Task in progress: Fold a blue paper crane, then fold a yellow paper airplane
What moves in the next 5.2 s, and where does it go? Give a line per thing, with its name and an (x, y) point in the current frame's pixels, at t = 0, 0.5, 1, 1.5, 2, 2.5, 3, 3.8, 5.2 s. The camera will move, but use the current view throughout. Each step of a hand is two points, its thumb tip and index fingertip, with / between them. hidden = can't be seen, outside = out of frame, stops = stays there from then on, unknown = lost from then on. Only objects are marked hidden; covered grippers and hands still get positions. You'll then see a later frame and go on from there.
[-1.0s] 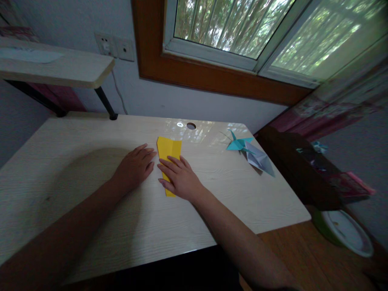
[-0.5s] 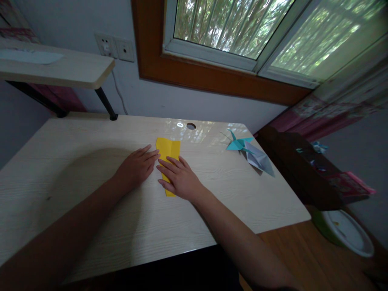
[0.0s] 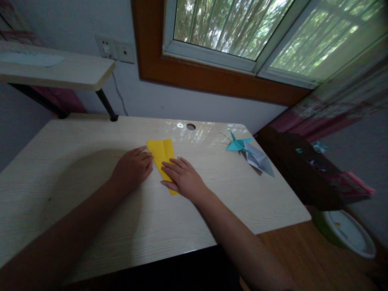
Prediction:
left hand: (152, 163)/(155, 159) (149, 163)/(145, 167) (149, 165)/(149, 164) (148, 171)/(156, 164) (158, 173)/(163, 168) (169, 174)/(175, 165) (163, 155)/(166, 147) (169, 160)/(173, 151) (133, 139)/(132, 129)
right hand: (163, 184)/(161, 169) (167, 181)/(164, 175) (168, 180)/(161, 176) (174, 186)/(165, 179) (179, 192)/(171, 186) (179, 191)/(171, 186) (179, 191)/(171, 186) (179, 191)/(172, 186) (186, 194)/(178, 192)

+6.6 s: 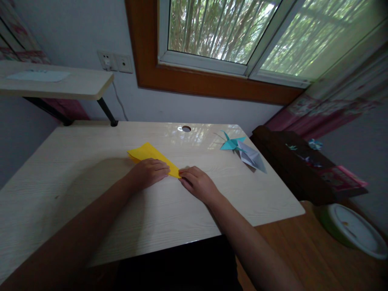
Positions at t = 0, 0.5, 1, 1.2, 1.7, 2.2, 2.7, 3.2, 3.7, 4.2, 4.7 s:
yellow paper airplane: (155, 157) (155, 156) (153, 155) (153, 156) (153, 156) (149, 157) (164, 170) (167, 169) (157, 171) (186, 142) (177, 141)
left hand: (166, 175)/(171, 171) (167, 174)/(171, 170) (168, 175)/(177, 170) (169, 176)/(178, 170) (168, 174)/(177, 171) (168, 173)/(176, 172) (162, 167)/(167, 167) (152, 163)/(153, 161) (148, 156)/(147, 156) (140, 145)/(140, 143) (162, 162)/(160, 164)
right hand: (182, 180)/(178, 177) (182, 179)/(179, 177) (184, 178)/(179, 176) (184, 177)/(179, 175) (183, 178)/(180, 177) (180, 181)/(178, 177) (189, 172)/(187, 173) (196, 164)/(195, 168) (188, 171)/(188, 174) (190, 165)/(191, 166) (161, 167)/(163, 170)

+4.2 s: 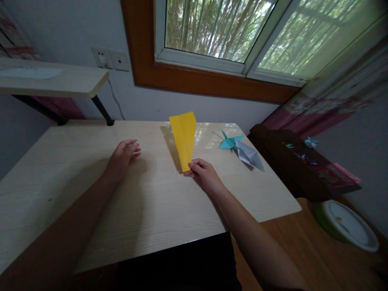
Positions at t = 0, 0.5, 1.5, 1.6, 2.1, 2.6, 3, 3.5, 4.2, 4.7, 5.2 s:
yellow paper airplane: (184, 141) (175, 140) (175, 148) (174, 146) (174, 148) (176, 154) (176, 156) (178, 163) (174, 163) (172, 162) (169, 144)
left hand: (137, 144)/(137, 142) (159, 162)/(158, 164) (154, 160)/(154, 156) (156, 164)/(156, 157) (157, 168)/(157, 160) (156, 166)/(159, 160) (156, 165)/(157, 164) (157, 165)/(155, 155) (153, 159)/(152, 148) (154, 160)/(152, 151) (144, 150)/(141, 146)
right hand: (188, 164)/(189, 166) (159, 167)/(161, 170) (169, 161)/(167, 156) (170, 161)/(168, 158) (168, 163)/(164, 160) (169, 163)/(164, 163) (166, 165)/(163, 160) (166, 165)/(162, 155) (174, 157)/(173, 151) (175, 156)/(175, 149) (166, 163)/(166, 165)

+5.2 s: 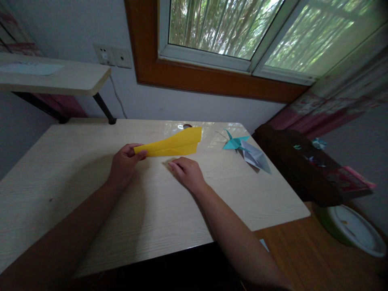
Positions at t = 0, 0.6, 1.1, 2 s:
yellow paper airplane: (173, 145) (184, 139) (189, 140) (193, 147)
left hand: (147, 151)/(143, 146) (159, 161)/(158, 161) (168, 174)/(167, 177) (167, 173)/(164, 175)
right hand: (170, 164)/(169, 166) (172, 159)/(170, 159) (171, 161)/(169, 162) (190, 149)/(191, 144)

